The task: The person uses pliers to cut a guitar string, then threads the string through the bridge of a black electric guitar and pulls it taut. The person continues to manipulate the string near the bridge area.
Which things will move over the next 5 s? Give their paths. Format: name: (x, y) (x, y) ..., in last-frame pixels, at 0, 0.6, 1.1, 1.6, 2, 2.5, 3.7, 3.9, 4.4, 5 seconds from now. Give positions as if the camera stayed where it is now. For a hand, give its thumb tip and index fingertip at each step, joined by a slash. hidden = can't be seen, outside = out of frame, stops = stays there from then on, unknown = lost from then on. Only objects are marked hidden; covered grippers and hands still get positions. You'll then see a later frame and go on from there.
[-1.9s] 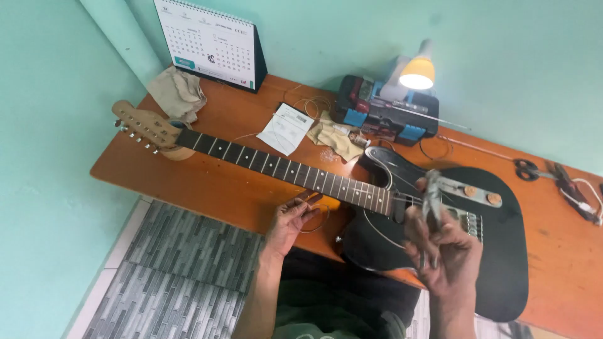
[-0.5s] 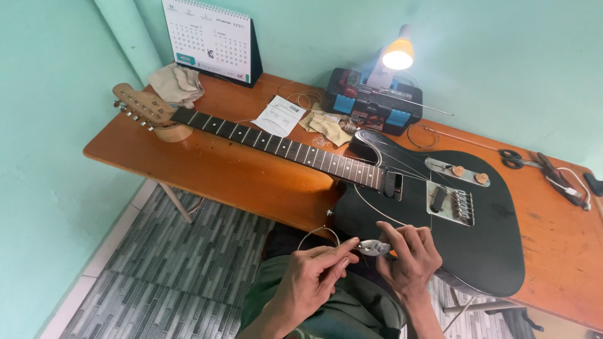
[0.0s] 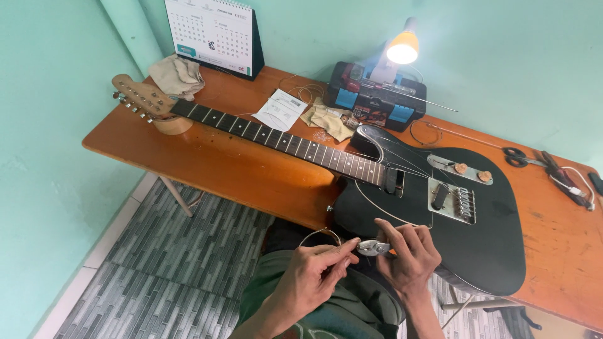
metal pliers: (375, 249) (377, 256) (376, 262) (378, 267) (377, 256) (379, 267) (363, 261) (362, 260) (364, 264) (363, 267)
coiled guitar string: (320, 248) (331, 255) (341, 258) (337, 272) (314, 250) (341, 277) (326, 302) (327, 303) (340, 283) (348, 293)
left hand: (348, 258)/(361, 239) (365, 275)/(370, 252) (363, 271)/(365, 261) (366, 278)/(369, 277) (351, 250)/(355, 244) (342, 248)/(352, 264) (345, 250)/(350, 266) (345, 248)/(350, 263) (358, 261)/(354, 253) (353, 253)/(350, 253)
right hand: (393, 234)/(378, 221) (366, 248)/(356, 236) (376, 242)/(361, 235) (368, 273)/(368, 235) (379, 251)/(370, 230) (369, 274)/(354, 276) (353, 271)/(349, 274) (354, 272)/(350, 270) (358, 273)/(356, 281) (357, 276)/(354, 280)

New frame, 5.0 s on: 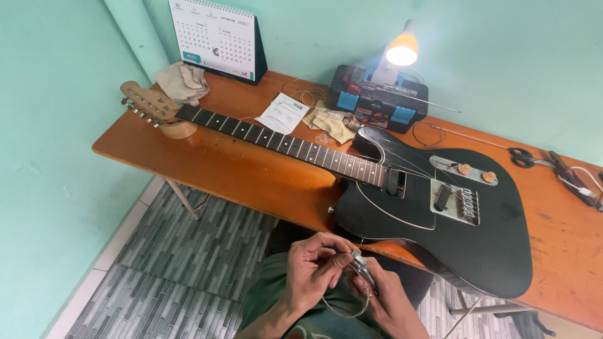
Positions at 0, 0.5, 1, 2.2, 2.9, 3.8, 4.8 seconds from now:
coiled guitar string: (345, 293) (347, 294) (348, 299) (347, 292) (337, 303) (336, 296) (339, 298)
right hand: (356, 277)/(353, 281) (356, 272)/(360, 280) (357, 273)/(358, 277) (356, 273)/(345, 270) (369, 269)/(351, 279) (367, 268)/(356, 279) (366, 269)/(358, 275)

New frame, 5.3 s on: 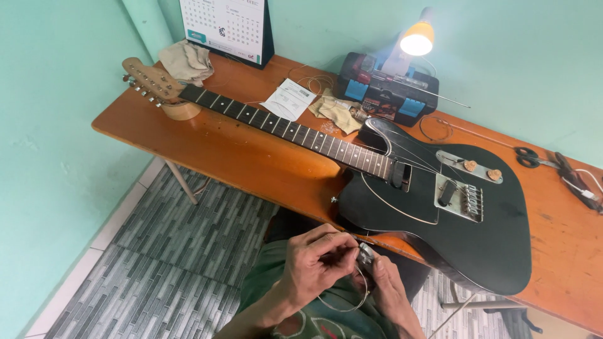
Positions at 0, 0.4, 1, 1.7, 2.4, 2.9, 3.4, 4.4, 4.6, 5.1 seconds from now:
coiled guitar string: (342, 286) (344, 289) (350, 287) (348, 286) (343, 278) (344, 266) (340, 250) (330, 289) stops
right hand: (375, 257)/(355, 278) (377, 259)/(355, 268) (378, 257)/(354, 265) (381, 263)/(362, 271) (375, 254)/(367, 276) (375, 254)/(364, 267) (363, 259)/(352, 245) (359, 263)/(355, 269) stops

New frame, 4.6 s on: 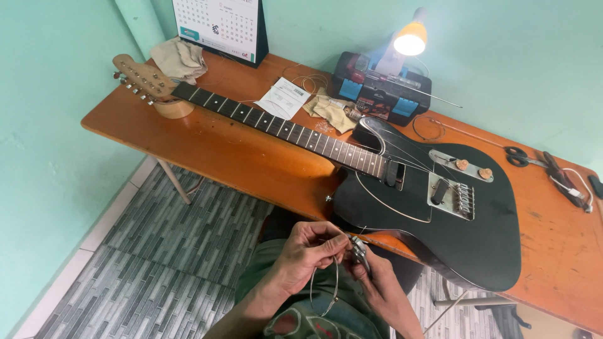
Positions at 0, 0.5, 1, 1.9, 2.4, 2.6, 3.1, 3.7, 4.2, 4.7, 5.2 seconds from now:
metal pliers: (360, 253) (360, 252) (365, 248) (377, 251) (368, 245) (388, 245) (381, 246) (371, 243) (370, 245) (379, 249) (369, 244)
coiled guitar string: (324, 287) (328, 288) (335, 288) (339, 276) (338, 255) (353, 248) (343, 242) (326, 231) (328, 234) (346, 238) (326, 229)
left hand: (346, 240)/(349, 246) (347, 239)/(345, 248) (354, 244)/(354, 249) (352, 242)/(351, 240) (346, 238)/(351, 229) (348, 241)/(358, 221) (345, 252)/(354, 263) (356, 250)/(354, 268) (358, 255)/(350, 275) (365, 260)/(371, 248) (355, 246)/(357, 240)
right hand: (354, 260)/(348, 267) (355, 263)/(348, 266) (364, 256)/(354, 273) (367, 253)/(360, 246) (360, 252)/(362, 235) (377, 242)/(374, 236) (369, 242)/(362, 231) (367, 244)/(368, 232) (367, 245)/(368, 231) (375, 239)/(374, 241) (365, 240)/(365, 233)

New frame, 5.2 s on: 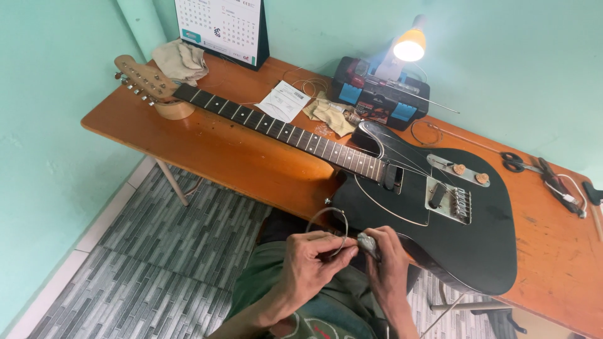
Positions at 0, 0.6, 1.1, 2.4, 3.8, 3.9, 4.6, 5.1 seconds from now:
metal pliers: (368, 246) (396, 249) (386, 248) (365, 255) (364, 252) (364, 252) (360, 254) (362, 256)
coiled guitar string: (327, 231) (339, 257) (328, 279) (329, 285) (337, 279) (339, 282) (332, 279) (334, 280)
left hand: (356, 248)/(358, 242) (350, 254)/(358, 245) (347, 251)/(350, 249) (348, 245)/(353, 244) (354, 241)/(357, 238) (351, 241)/(356, 238) (359, 250)/(346, 249) (360, 253)/(348, 253)
right hand: (365, 242)/(365, 236) (389, 259)/(364, 245) (373, 258)/(359, 257) (356, 259)/(351, 267) (352, 255)/(346, 250) (353, 253)/(349, 251) (352, 257)/(351, 254) (357, 261)/(354, 249)

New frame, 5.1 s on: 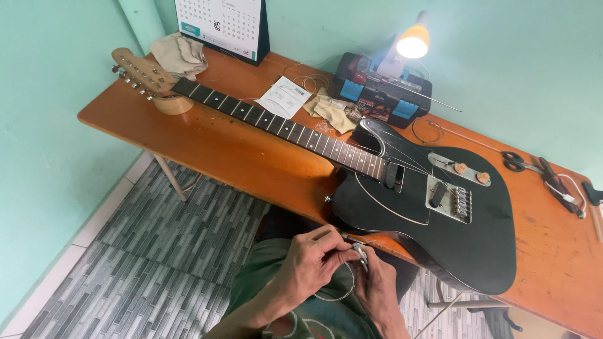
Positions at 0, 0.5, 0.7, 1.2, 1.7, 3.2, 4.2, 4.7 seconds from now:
coiled guitar string: (334, 280) (335, 277) (334, 276) (336, 278) (344, 274) (338, 282) (341, 303) (342, 301)
left hand: (360, 252)/(347, 252) (360, 253)/(349, 253) (360, 255)/(349, 251) (352, 258)/(349, 263) (356, 252)/(352, 254) (349, 252)/(345, 265) (355, 252)/(362, 261) (357, 251)/(362, 262)
right hand: (356, 259)/(353, 248) (360, 258)/(359, 244) (357, 263)/(352, 253) (350, 270)/(353, 283) (358, 269)/(358, 275) (349, 261)/(357, 275) (342, 268)/(343, 279) (343, 268)/(346, 279)

